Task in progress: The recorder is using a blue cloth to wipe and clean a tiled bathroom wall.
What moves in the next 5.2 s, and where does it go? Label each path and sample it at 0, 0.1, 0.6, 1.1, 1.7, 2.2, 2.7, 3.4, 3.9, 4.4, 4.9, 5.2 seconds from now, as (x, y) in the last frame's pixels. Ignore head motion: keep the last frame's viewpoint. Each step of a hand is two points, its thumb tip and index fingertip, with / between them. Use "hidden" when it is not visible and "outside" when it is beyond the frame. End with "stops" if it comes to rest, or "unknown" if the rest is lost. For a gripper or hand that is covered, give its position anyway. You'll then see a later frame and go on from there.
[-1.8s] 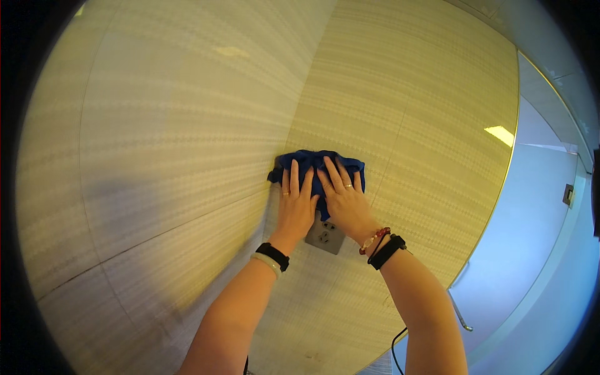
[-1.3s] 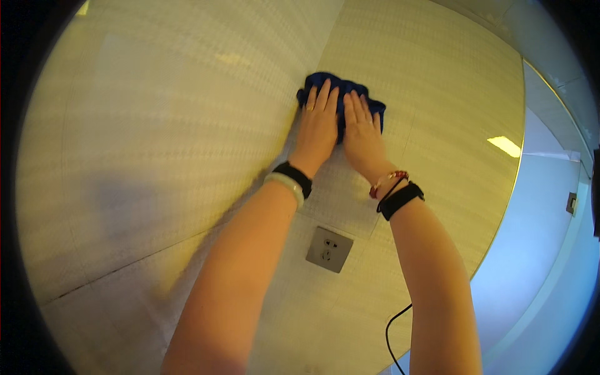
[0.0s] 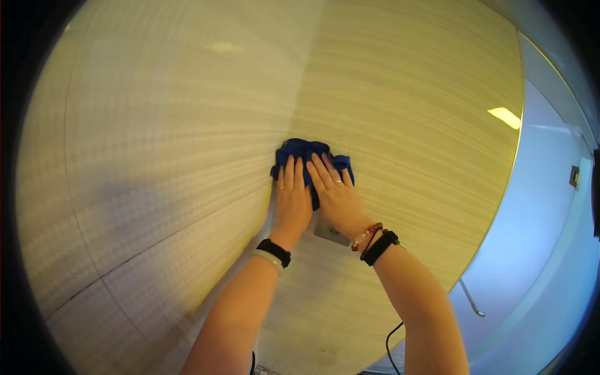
dark blue cloth: (310, 166) (312, 170) (333, 155) (328, 150) (330, 161) (335, 155) (337, 147) (339, 159) (351, 116) (341, 79) (351, 134) (355, 154)
left hand: (307, 187)/(300, 161) (307, 190)/(300, 163) (332, 167)/(323, 145) (328, 162)/(324, 141) (332, 184)/(326, 156) (338, 171)/(330, 146) (341, 159)/(335, 137) (339, 180)/(338, 152) (352, 135)/(351, 104) (344, 96)/(338, 67) (349, 156)/(353, 126) (353, 175)/(359, 146)
right hand: (318, 189)/(313, 162) (321, 191)/(313, 165) (357, 163)/(343, 140) (343, 164)/(331, 142) (344, 183)/(335, 156) (355, 167)/(343, 145) (356, 163)/(350, 140) (352, 184)/(350, 155) (369, 137)/(367, 109) (361, 97)/(358, 69) (367, 157)/(368, 131) (371, 180)/(371, 153)

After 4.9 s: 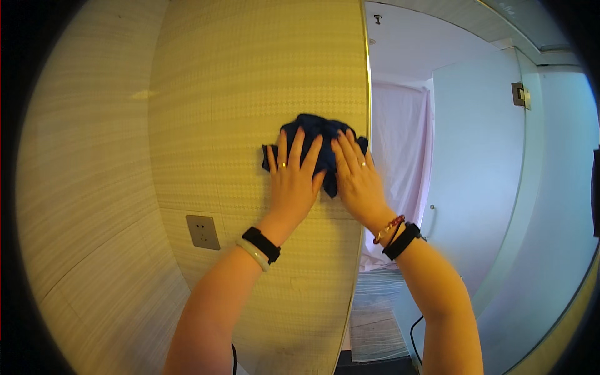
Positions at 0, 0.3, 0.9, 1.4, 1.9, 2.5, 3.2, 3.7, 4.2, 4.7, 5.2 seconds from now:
dark blue cloth: (319, 148) (324, 169) (347, 77) (353, 125) (348, 203) (343, 224) (312, 163) (295, 232) (282, 200) (265, 158) (278, 181)
left hand: (319, 172)/(320, 138) (326, 192)/(328, 159) (360, 95)/(359, 65) (364, 147)/(367, 114) (355, 228)/(361, 196) (347, 245)/(347, 217) (318, 184)/(311, 153) (301, 251)/(291, 226) (291, 219)/(278, 192) (275, 177)/(257, 148) (286, 208)/(275, 170)
right hand: (341, 169)/(338, 140) (348, 192)/(342, 164) (372, 100)/(375, 71) (383, 150)/(383, 119) (374, 230)/(375, 200) (362, 244)/(363, 218) (337, 178)/(318, 154) (316, 250)/(298, 230) (305, 215)/(290, 192) (286, 169)/(269, 145) (297, 204)/(287, 172)

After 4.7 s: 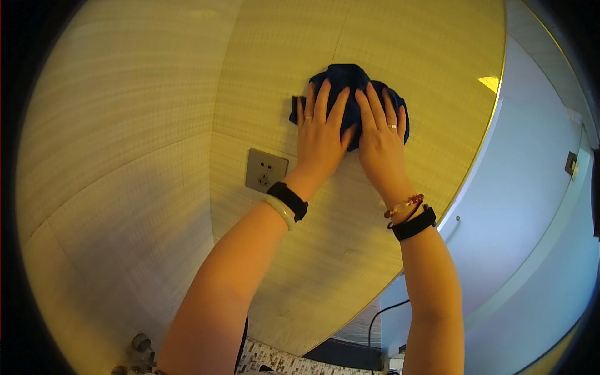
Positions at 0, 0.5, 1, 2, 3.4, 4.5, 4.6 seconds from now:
dark blue cloth: (351, 104) (352, 132) (354, 64) (274, 73) (247, 170) (278, 173) (279, 178)
left hand: (350, 127)/(346, 91) (348, 161)/(354, 120) (347, 89)/(364, 53) (275, 93)/(266, 62) (253, 186)/(242, 170) (277, 192)/(276, 172) (278, 198)/(275, 177)
right hand: (368, 124)/(362, 93) (364, 161)/(367, 127) (371, 95)/(376, 61) (286, 87)/(273, 66) (247, 185)/(244, 165) (280, 190)/(278, 170) (280, 196)/(278, 177)

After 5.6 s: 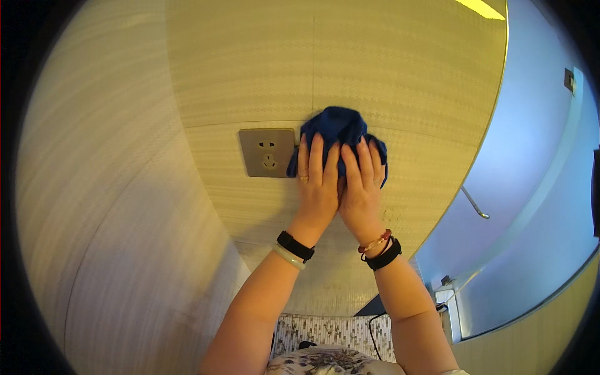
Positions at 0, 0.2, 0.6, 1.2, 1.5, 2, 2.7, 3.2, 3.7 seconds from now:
dark blue cloth: (338, 147) (333, 180) (326, 220) (379, 154) (375, 194) (412, 153) (428, 163) (417, 187) (391, 244)
left hand: (339, 168)/(333, 144) (331, 197)/(328, 179) (325, 234)/(323, 218) (381, 179)/(392, 155) (374, 210)/(384, 194) (411, 178)/(424, 156) (429, 183)/(443, 160) (420, 208)/(433, 187) (389, 258)/(401, 246)
right hand: (341, 175)/(343, 148) (333, 204)/(335, 183) (332, 241)/(330, 223) (393, 179)/(396, 156) (385, 213)/(387, 196) (423, 182)/(429, 159) (434, 190)/(452, 164) (424, 213)/(437, 185) (396, 255)/(404, 237)

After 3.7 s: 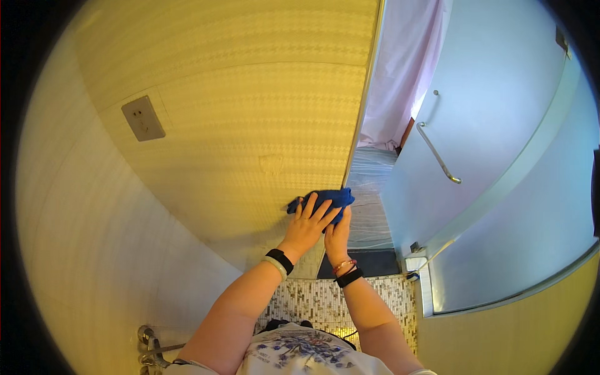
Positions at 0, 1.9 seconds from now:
dark blue cloth: (324, 205) (230, 153)
left hand: (323, 221)/(335, 208) (234, 164)/(229, 142)
right hand: (332, 219)/(341, 198) (258, 179)/(241, 155)

